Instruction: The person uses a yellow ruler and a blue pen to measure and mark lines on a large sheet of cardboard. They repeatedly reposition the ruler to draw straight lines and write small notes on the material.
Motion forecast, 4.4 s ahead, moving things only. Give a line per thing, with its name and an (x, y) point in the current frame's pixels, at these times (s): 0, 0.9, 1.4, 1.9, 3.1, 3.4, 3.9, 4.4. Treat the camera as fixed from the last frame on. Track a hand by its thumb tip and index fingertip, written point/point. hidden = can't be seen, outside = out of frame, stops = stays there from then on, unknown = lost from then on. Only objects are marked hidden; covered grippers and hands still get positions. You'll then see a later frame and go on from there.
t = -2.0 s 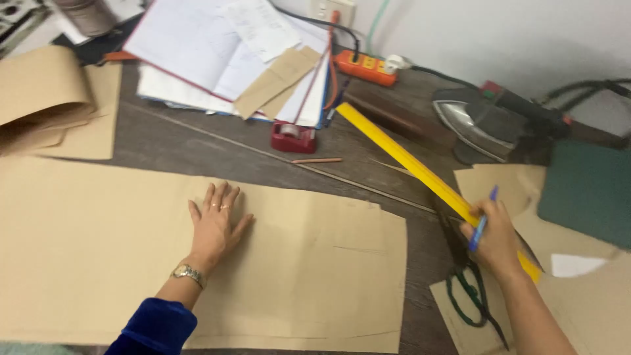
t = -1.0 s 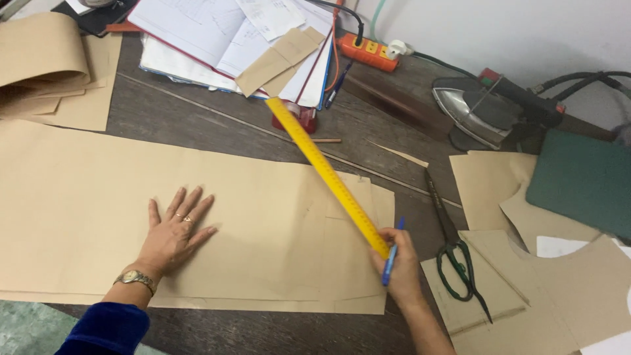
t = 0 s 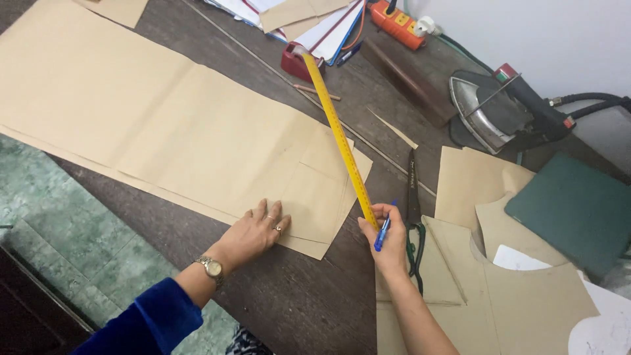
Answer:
yellow ruler: (354, 175) (357, 191) (336, 196) (292, 202) (310, 279) stops
blue ballpoint pen: (385, 227) (385, 242) (360, 246) (327, 256) (387, 212) stops
large tan cardboard pattern sheet: (158, 130) (167, 160) (156, 144) (172, 143) stops
left hand: (271, 231)/(286, 218) (263, 270)/(266, 241) (244, 227)/(241, 195) (284, 210)/(285, 196) (301, 295)/(299, 275) stops
right hand: (360, 222)/(372, 210) (360, 235)/(371, 227) (336, 241)/(347, 231) (301, 253)/(310, 241) (373, 201)/(367, 201) stops

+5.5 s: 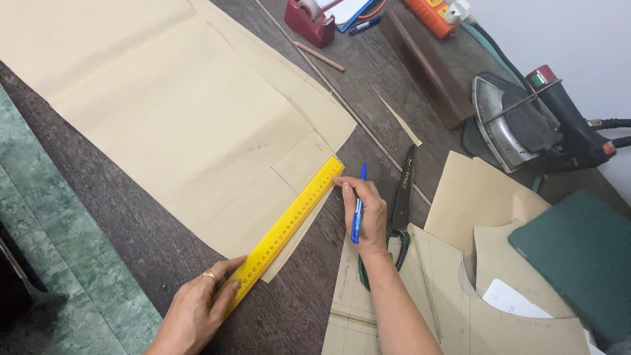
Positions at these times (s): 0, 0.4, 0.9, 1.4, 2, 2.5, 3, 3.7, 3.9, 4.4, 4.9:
blue ballpoint pen: (360, 203) (357, 201) (357, 200) (356, 201) (356, 201) (357, 203) (356, 203) (323, 173) (308, 158) stops
left hand: (236, 284)/(244, 261) (240, 286)/(245, 260) (243, 285)/(239, 274) (244, 285)/(238, 275) (242, 286)/(237, 280) stops
right hand: (345, 186)/(337, 180) (344, 184)/(338, 180) (342, 184)/(337, 179) (342, 183)/(336, 179) (341, 186)/(333, 180) (342, 186)/(336, 180) (342, 187)/(337, 180) (301, 160)/(302, 148) (283, 153)/(279, 146) stops

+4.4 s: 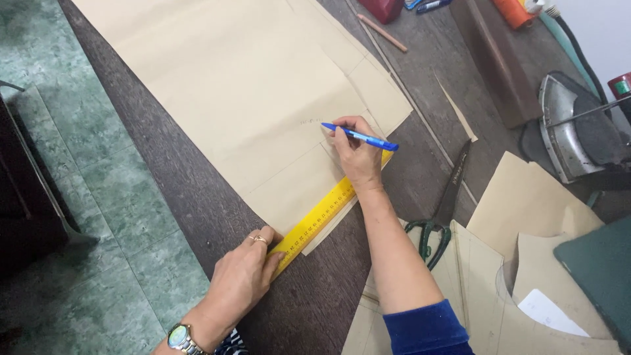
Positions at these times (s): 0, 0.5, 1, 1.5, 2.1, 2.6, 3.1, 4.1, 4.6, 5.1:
left hand: (282, 255)/(276, 247) (280, 254)/(276, 248) (281, 257)/(275, 247) (303, 164)/(309, 140) (323, 190)/(314, 135) (326, 196)/(312, 134) (326, 195)/(316, 133) stops

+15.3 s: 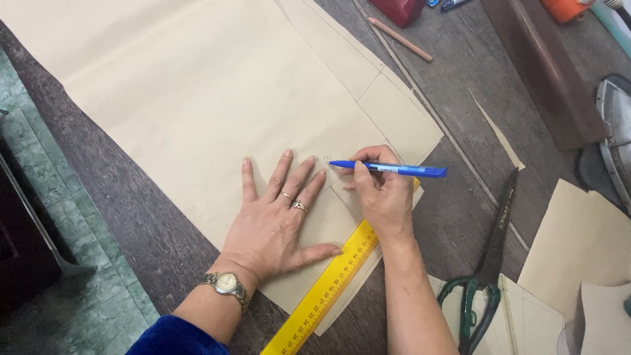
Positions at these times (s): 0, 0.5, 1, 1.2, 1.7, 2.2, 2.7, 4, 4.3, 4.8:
blue ballpoint pen: (387, 168) (387, 169) (386, 170) (388, 169) (383, 171) (393, 170) (402, 169) (386, 169) stops
right hand: (357, 161)/(354, 161) (357, 166)/(353, 165) (356, 167)/(351, 165) (361, 167)/(354, 165) (353, 166)/(349, 166) (365, 167)/(359, 166) (372, 163)/(367, 160) (357, 162)/(354, 160) stops

